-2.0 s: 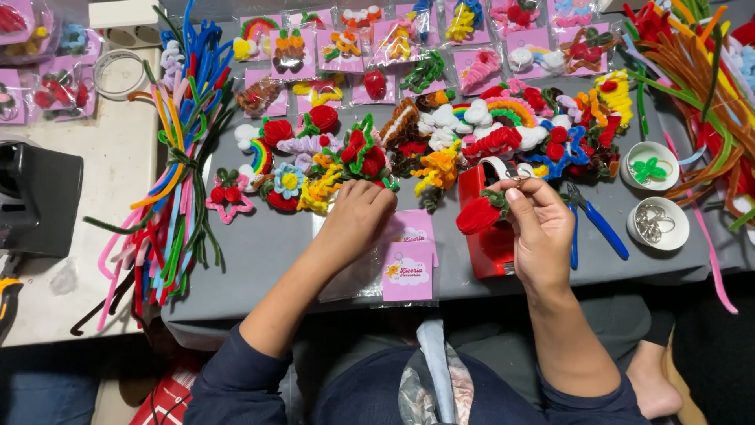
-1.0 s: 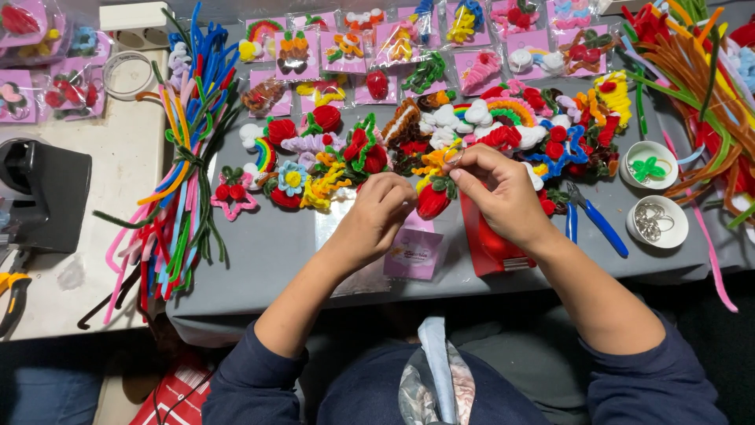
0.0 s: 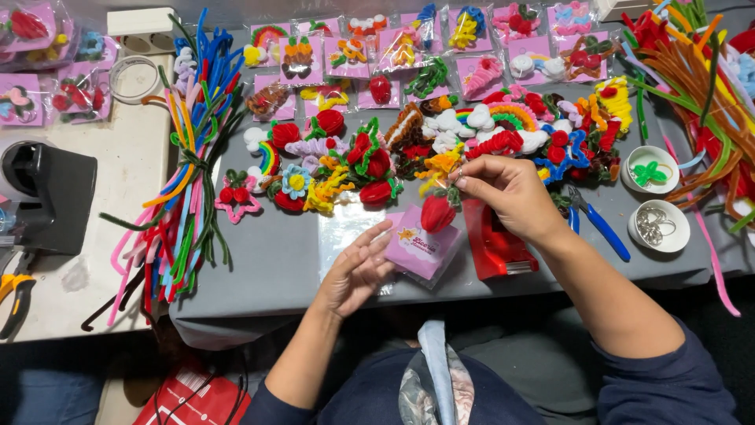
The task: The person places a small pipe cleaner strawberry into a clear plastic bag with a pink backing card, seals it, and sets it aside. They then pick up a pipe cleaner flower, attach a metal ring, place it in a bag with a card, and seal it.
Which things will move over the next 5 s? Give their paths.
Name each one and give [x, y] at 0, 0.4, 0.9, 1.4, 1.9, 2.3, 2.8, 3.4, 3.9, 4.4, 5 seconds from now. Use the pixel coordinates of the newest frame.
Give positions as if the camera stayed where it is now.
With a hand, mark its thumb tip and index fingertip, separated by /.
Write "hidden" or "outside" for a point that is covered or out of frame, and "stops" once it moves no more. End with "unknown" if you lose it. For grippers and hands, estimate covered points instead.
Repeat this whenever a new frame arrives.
red pipe cleaner strawberry: [439, 211] [410, 218] [408, 232] [403, 233] [401, 243] [403, 243] [392, 238] [415, 250] [411, 253] [411, 249] [394, 225]
clear bag with pink backing card: [422, 244] [398, 235] [401, 238] [400, 238] [412, 243] [417, 241] [403, 231] [422, 239] [419, 238] [415, 238] [408, 220]
left hand: [367, 250]/[387, 224] [376, 231]/[399, 219] [373, 228]/[409, 222] [372, 225]/[410, 218] [386, 242]/[408, 232] [386, 240]/[419, 233] [389, 250]/[397, 227] [419, 218]/[411, 213] [388, 203]/[391, 203] [376, 204]/[379, 201] [391, 211]/[386, 204]
right hand: [459, 182]/[453, 175] [442, 220]/[437, 209] [437, 237]/[428, 226] [466, 245]/[432, 237] [461, 287]/[432, 264] [454, 273]/[441, 254] [461, 245]/[457, 234] [467, 231]/[473, 194] [466, 219]/[486, 198] [460, 211]/[477, 205] [437, 214]/[439, 209]

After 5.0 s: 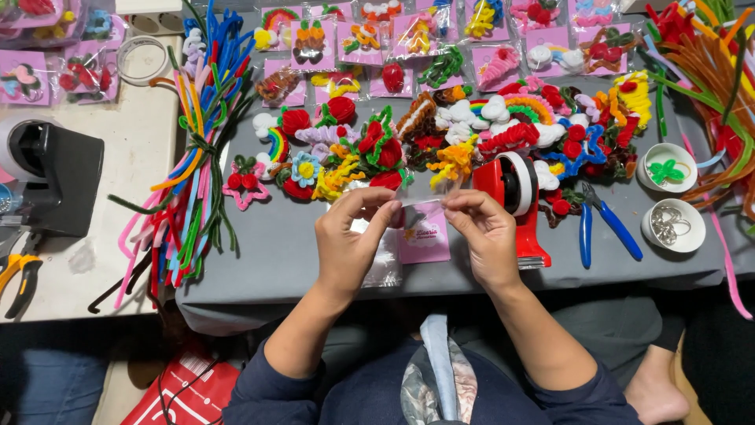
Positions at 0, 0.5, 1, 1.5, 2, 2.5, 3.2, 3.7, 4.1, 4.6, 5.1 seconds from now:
red pipe cleaner strawberry: [403, 217] [411, 224] [399, 235] [399, 245] [395, 226] [400, 225] [394, 242] [387, 246] [402, 221] hidden hidden
clear bag with pink backing card: [418, 213] [414, 218] [406, 223] [406, 231] [399, 220] [403, 219] [400, 228] [398, 232] [420, 204] [414, 204] [407, 213]
left hand: [401, 203]/[396, 196] [386, 206]/[380, 190] [380, 202]/[377, 192] [389, 213]/[391, 201] [360, 198]/[365, 190] [370, 214]/[378, 202] [372, 193]/[378, 193] [374, 190]/[378, 189] [416, 229]/[410, 208] [391, 210]/[391, 205] [369, 203]/[371, 199]
right hand: [447, 208]/[449, 203] [448, 204]/[453, 201] [442, 209]/[445, 198] [429, 212]/[434, 195] [437, 205]/[433, 195] [434, 213]/[433, 196] [436, 202]/[430, 197] [438, 207]/[434, 208] [441, 201]/[438, 202] [428, 203]/[424, 204] [433, 198]/[432, 199]

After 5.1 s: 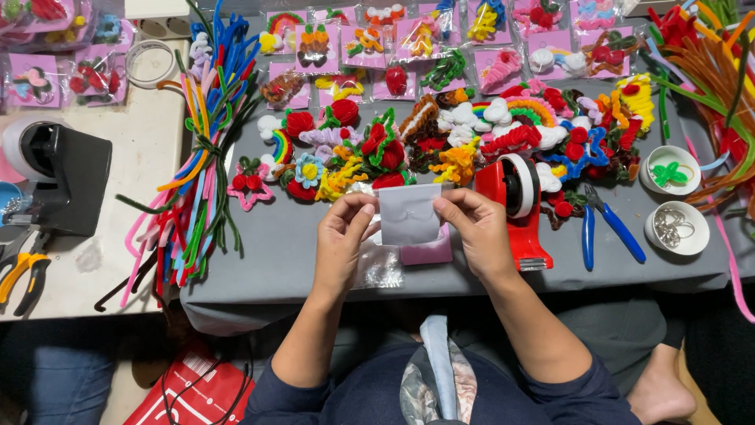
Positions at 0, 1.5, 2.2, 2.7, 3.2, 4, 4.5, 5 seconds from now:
clear bag with pink backing card: [409, 214] [428, 215] [432, 213] [437, 201] [441, 191] [437, 194] [427, 188] [433, 188]
left hand: [372, 204]/[375, 200] [396, 204]/[394, 205] [398, 205]/[397, 204] [405, 197]/[405, 197] [414, 191]/[415, 194] [415, 202]/[413, 204] [395, 184]/[396, 181] [425, 199]/[413, 164]
right hand: [436, 199]/[435, 200] [549, 248]/[547, 255] [539, 272]/[539, 282] [533, 282]/[524, 283] [448, 198]/[444, 197] [443, 195]/[460, 192] [451, 211]/[464, 195] [423, 245]/[416, 241]

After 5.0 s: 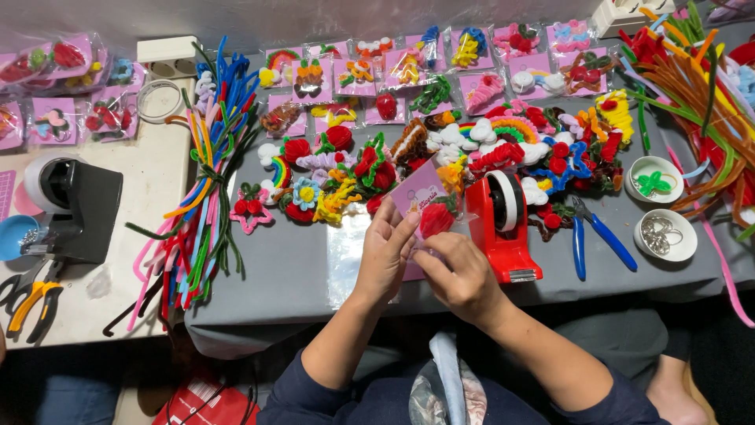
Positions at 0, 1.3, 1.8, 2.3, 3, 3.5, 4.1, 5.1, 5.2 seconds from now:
red pipe cleaner strawberry: [436, 218] [431, 237] [421, 243] [421, 243] [424, 244] [438, 251] [438, 124] [467, 68] [457, 72]
clear bag with pink backing card: [426, 203] [423, 225] [422, 230] [423, 231] [428, 236] [434, 241] [444, 106] [465, 60] [456, 64]
left hand: [419, 214]/[406, 182] [428, 254]/[410, 200] [427, 264]/[417, 205] [404, 215]/[423, 219] [397, 218]/[405, 238] [408, 221]/[425, 226] [307, 254]/[314, 243] [289, 279]/[291, 269] [290, 278]/[292, 268]
right hand: [418, 258]/[412, 255] [452, 255]/[448, 198] [458, 238]/[459, 172] [466, 207]/[454, 204] [433, 262]/[426, 208] [464, 231]/[452, 222] [483, 101]/[481, 94] [489, 40]/[477, 35] [477, 43]/[466, 40]

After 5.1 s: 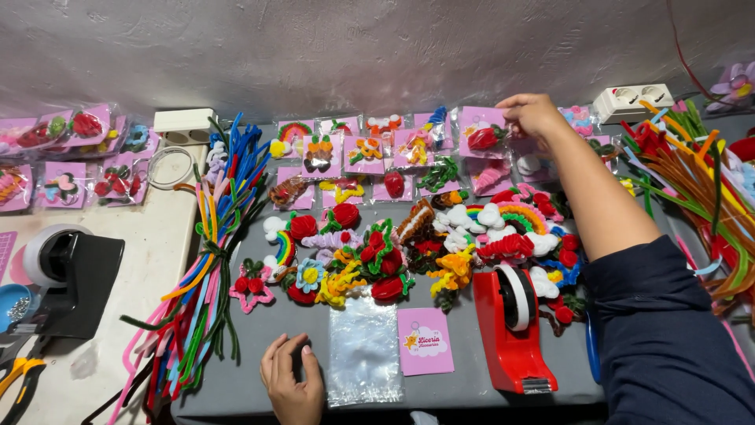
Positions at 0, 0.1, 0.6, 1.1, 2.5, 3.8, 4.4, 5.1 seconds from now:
red pipe cleaner strawberry: [485, 138] [475, 141] [472, 148] [473, 156] stops
clear bag with pink backing card: [484, 131] [474, 134] [470, 142] [469, 152] stops
stack of empty clear bags: [365, 352] [365, 352] [365, 352] [365, 352] [365, 352] [365, 352] [365, 352] [369, 380]
left hand: [303, 350]/[305, 338] [305, 348]/[306, 337] [307, 346]/[310, 337] [309, 354]/[311, 343] [329, 341]/[327, 330] [306, 327]/[313, 324] [301, 330]/[300, 321] [350, 344]/[352, 348]
right hand: [506, 115]/[495, 110] [495, 116]/[484, 113] [481, 121]/[478, 119] [527, 109]/[523, 105] [575, 313]/[571, 312] stops

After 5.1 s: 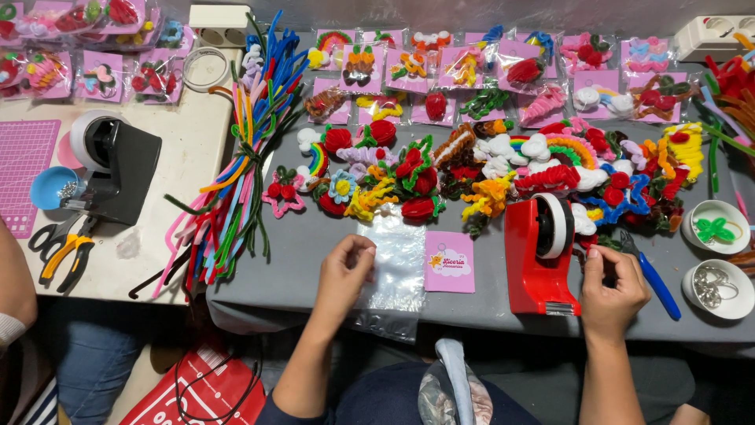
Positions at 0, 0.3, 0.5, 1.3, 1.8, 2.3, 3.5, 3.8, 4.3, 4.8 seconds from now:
yellow pipe cleaner craft: [372, 197] [372, 197] [372, 197] [347, 178] [339, 180] hidden [350, 177] [350, 177] [350, 177] hidden
green and orange pipe cleaner flower: hidden hidden hidden hidden hidden hidden [353, 143] [417, 171] [527, 236] [568, 218]
left hand: [372, 250]/[374, 255] [377, 244]/[361, 236] [369, 233]/[348, 226] [344, 181]/[344, 173] [337, 186]/[301, 157] [372, 179]/[380, 160] [326, 144]/[331, 134] [391, 171]/[399, 162] [492, 223]/[499, 209] [388, 167]/[391, 157]
right hand: [598, 251]/[595, 250] [597, 251]/[593, 250] [596, 252]/[592, 251] [595, 254]/[591, 251] [594, 252]/[590, 250] [593, 254]/[589, 252] [624, 247]/[619, 244] [648, 228]/[641, 225] [516, 248]/[522, 211] [565, 229]/[577, 195]

